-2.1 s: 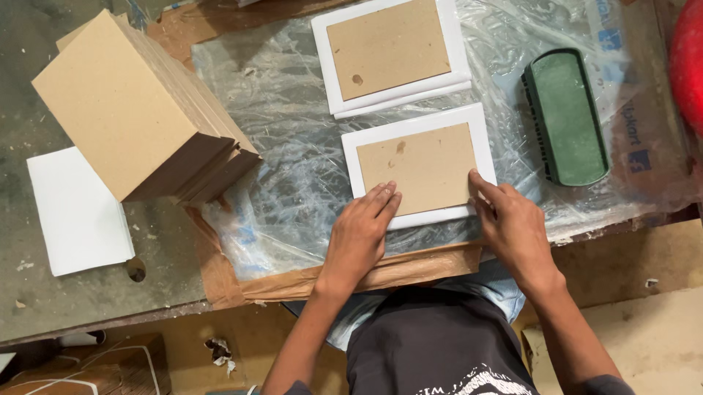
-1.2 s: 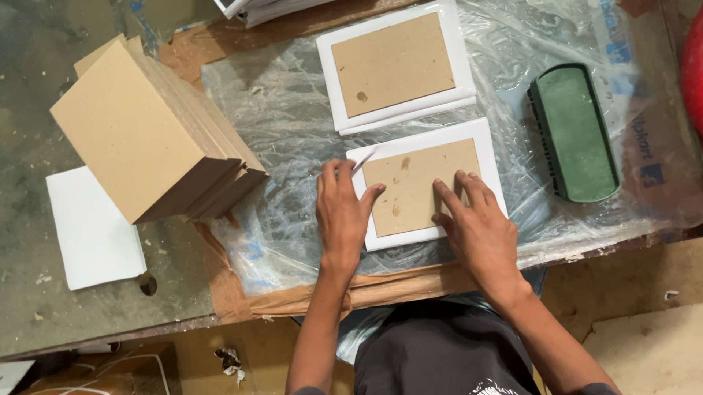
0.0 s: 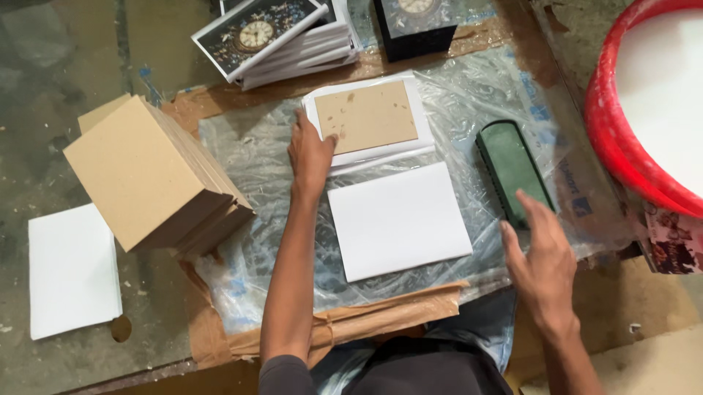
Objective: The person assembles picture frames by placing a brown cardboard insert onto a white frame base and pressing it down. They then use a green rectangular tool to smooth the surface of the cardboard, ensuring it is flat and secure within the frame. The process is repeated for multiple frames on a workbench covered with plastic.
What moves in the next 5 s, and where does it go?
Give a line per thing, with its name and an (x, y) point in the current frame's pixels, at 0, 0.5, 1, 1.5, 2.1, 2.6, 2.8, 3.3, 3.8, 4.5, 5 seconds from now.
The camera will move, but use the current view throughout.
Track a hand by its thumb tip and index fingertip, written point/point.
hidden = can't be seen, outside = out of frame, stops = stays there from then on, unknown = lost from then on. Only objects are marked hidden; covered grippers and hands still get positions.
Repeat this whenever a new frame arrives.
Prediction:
green rectangular brush: (514, 172) (435, 179) (529, 169) (398, 207) (453, 159) (516, 173) stops
brown cardboard insert: (134, 172) (134, 172) (134, 172) (134, 172) (134, 172) (134, 172) (134, 172) (116, 161) (354, 186) (394, 225) (394, 219)
white paper sheet: (399, 222) (399, 222) (399, 222) (399, 222) (399, 222) (395, 232) (393, 229) (384, 220) stops
left hand: (333, 138)/(294, 108) (361, 254)/(343, 198) (375, 226)/(378, 190) (506, 269)/(494, 231) (437, 293)/(430, 264) (337, 220)/(322, 200) (343, 222)/(326, 200) (192, 168)/(147, 204) (314, 231)/(321, 208) (359, 276)/(379, 239) (365, 262)/(378, 232)
right hand: (505, 225)/(522, 193) (417, 207)/(434, 152) (498, 184)/(525, 140) (377, 231)/(399, 173) (431, 188)/(460, 140) (459, 220)/(465, 196) (456, 220)/(465, 192) (458, 246)/(464, 210) (471, 240)/(450, 223) (451, 244)/(446, 218) (452, 238)/(445, 213)

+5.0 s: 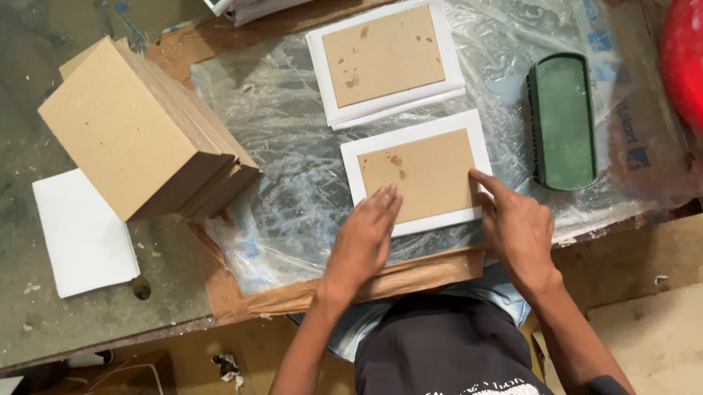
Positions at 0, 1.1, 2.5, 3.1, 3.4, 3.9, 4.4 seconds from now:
green rectangular brush: (562, 122) (562, 122) (557, 112) (498, 79) (581, 111) (385, 158) (590, 127)
brown cardboard insert: (418, 178) (419, 169) (388, 44) (375, 50) stops
white paper sheet: (417, 176) (413, 157) (388, 45) (375, 54) stops
left hand: (386, 223)/(401, 192) (371, 172)/(341, 138) (354, 73)/(301, 30) (368, 214)/(354, 155) (368, 213)/(352, 155) (364, 212)/(352, 154) (370, 152)/(382, 136)
right hand: (484, 199)/(478, 171) (409, 204)/(406, 166) (538, 148)/(575, 112) (486, 121)/(517, 93) (555, 151)/(596, 114) (369, 202)/(371, 147) (556, 150)/(599, 102)

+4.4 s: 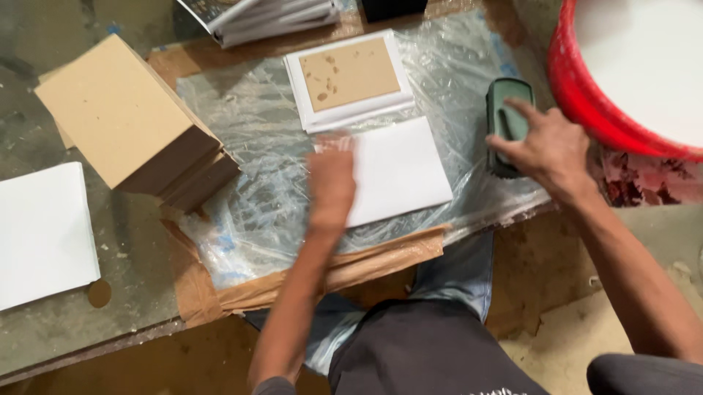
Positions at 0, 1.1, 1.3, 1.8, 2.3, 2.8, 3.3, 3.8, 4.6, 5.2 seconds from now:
green rectangular brush: (511, 126) (465, 99) (483, 118) (490, 116) stops
brown cardboard insert: (114, 111) (114, 111) (83, 117) (66, 65) (374, 178) (373, 181) (372, 177) stops
white paper sheet: (387, 172) (387, 172) (387, 172) (387, 172) (387, 172) (387, 172) (387, 172) (387, 172) (373, 171) (372, 172)
left hand: (339, 163)/(348, 149) (277, 185)/(268, 168) (155, 128)/(110, 165) (101, 132)/(93, 119) (346, 228)/(356, 193) (347, 232)/(359, 197) (343, 231)/(359, 195) (339, 213)/(344, 184) (330, 183)/(304, 155) (313, 167)/(304, 168)
right hand: (490, 144)/(513, 109) (440, 147)/(462, 99) (468, 154)/(486, 119) (429, 179)/(426, 152) (419, 189)/(418, 163) (420, 190)/(416, 167) (423, 188)/(415, 163) (403, 182)/(395, 163) (361, 213)/(351, 174) (361, 212)/(352, 174)

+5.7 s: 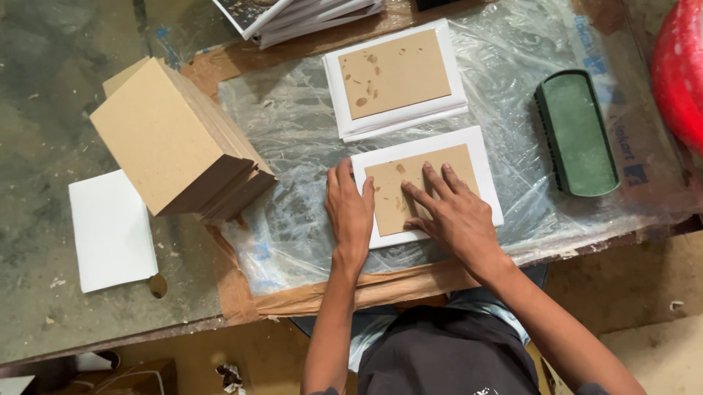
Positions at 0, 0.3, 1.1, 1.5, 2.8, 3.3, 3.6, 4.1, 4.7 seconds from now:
green rectangular brush: (578, 134) (578, 134) (578, 134) (578, 134) outside (519, 123) (526, 121) (536, 110) (570, 110)
brown cardboard insert: (423, 189) (423, 191) (420, 183) (395, 81) (389, 66) stops
white paper sheet: (425, 187) (426, 189) (426, 181) (397, 81) (391, 68) stops
left hand: (370, 180)/(353, 161) (370, 181)/(355, 164) (393, 209)/(362, 166) (371, 103)/(345, 68) (383, 229)/(365, 176) (379, 216)/(362, 166) stops
right hand: (409, 224)/(405, 184) (408, 225)/(406, 185) (417, 210)/(419, 174) (517, 200)/(524, 167) outside (505, 155)/(518, 113) (509, 153)/(522, 114) (524, 149)/(533, 112) (557, 142)/(573, 105)

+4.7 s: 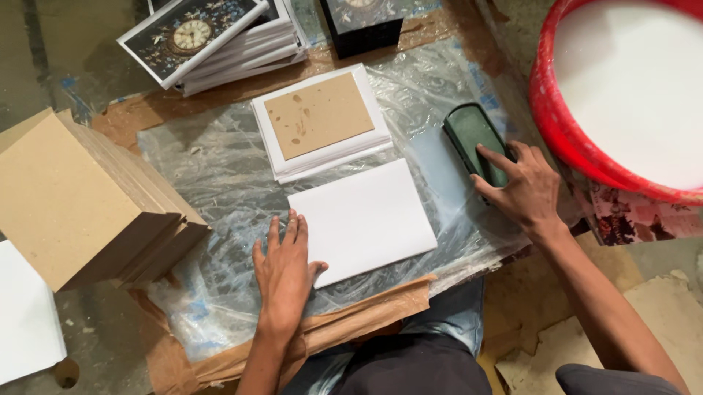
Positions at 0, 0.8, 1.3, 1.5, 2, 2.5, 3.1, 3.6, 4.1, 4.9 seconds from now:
green rectangular brush: (481, 150) (500, 141) (336, 219) (424, 190) (429, 169) (257, 261) (459, 158) (471, 162) stops
brown cardboard insert: (60, 201) (60, 201) (60, 201) (60, 201) (60, 201) (60, 201) (40, 208) (38, 204) (242, 168) (359, 236)
left hand: (324, 268)/(300, 217) (324, 267)/(300, 215) (323, 266)/(301, 216) (327, 267)/(301, 217) (453, 263)/(450, 260) (467, 270)/(465, 237) (131, 211)/(79, 247) (137, 210)/(85, 241) (198, 274)/(214, 269) (330, 293)/(341, 257)
right hand: (476, 178)/(483, 146) (489, 165)/(508, 130) (328, 250)/(328, 198) (409, 216)/(417, 172) (405, 202)/(441, 125) (252, 299)/(243, 230) (442, 213)/(446, 181) (406, 262)/(395, 235) (428, 252)/(411, 225) (419, 251)/(410, 225)

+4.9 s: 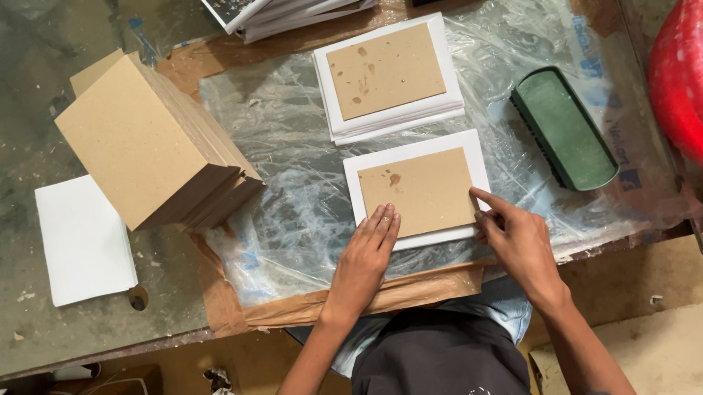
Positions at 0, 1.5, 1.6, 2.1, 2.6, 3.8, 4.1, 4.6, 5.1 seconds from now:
brown cardboard insert: (417, 193) (419, 189) (418, 189) (417, 188) (418, 190) (421, 191) (422, 189) (389, 78) (393, 78)
white paper sheet: (417, 190) (427, 189) (425, 187) (421, 183) (423, 188) (427, 190) (430, 188) (393, 80) (396, 80)
left hand: (380, 246)/(396, 212) (374, 186)/(352, 157) (370, 185)/(346, 154) (370, 187)/(343, 158) (371, 187)/(347, 163) (360, 178)/(351, 174) (390, 217)/(363, 167) (356, 109)/(332, 64) (370, 193)/(353, 146)
right hand: (482, 218)/(476, 188) (412, 219)/(411, 186) (411, 224)/(409, 189) (409, 223)/(407, 190) (411, 222)/(409, 190) (411, 224)/(412, 190) (414, 219)/(417, 187) (507, 212)/(502, 190) (549, 161)/(576, 120)

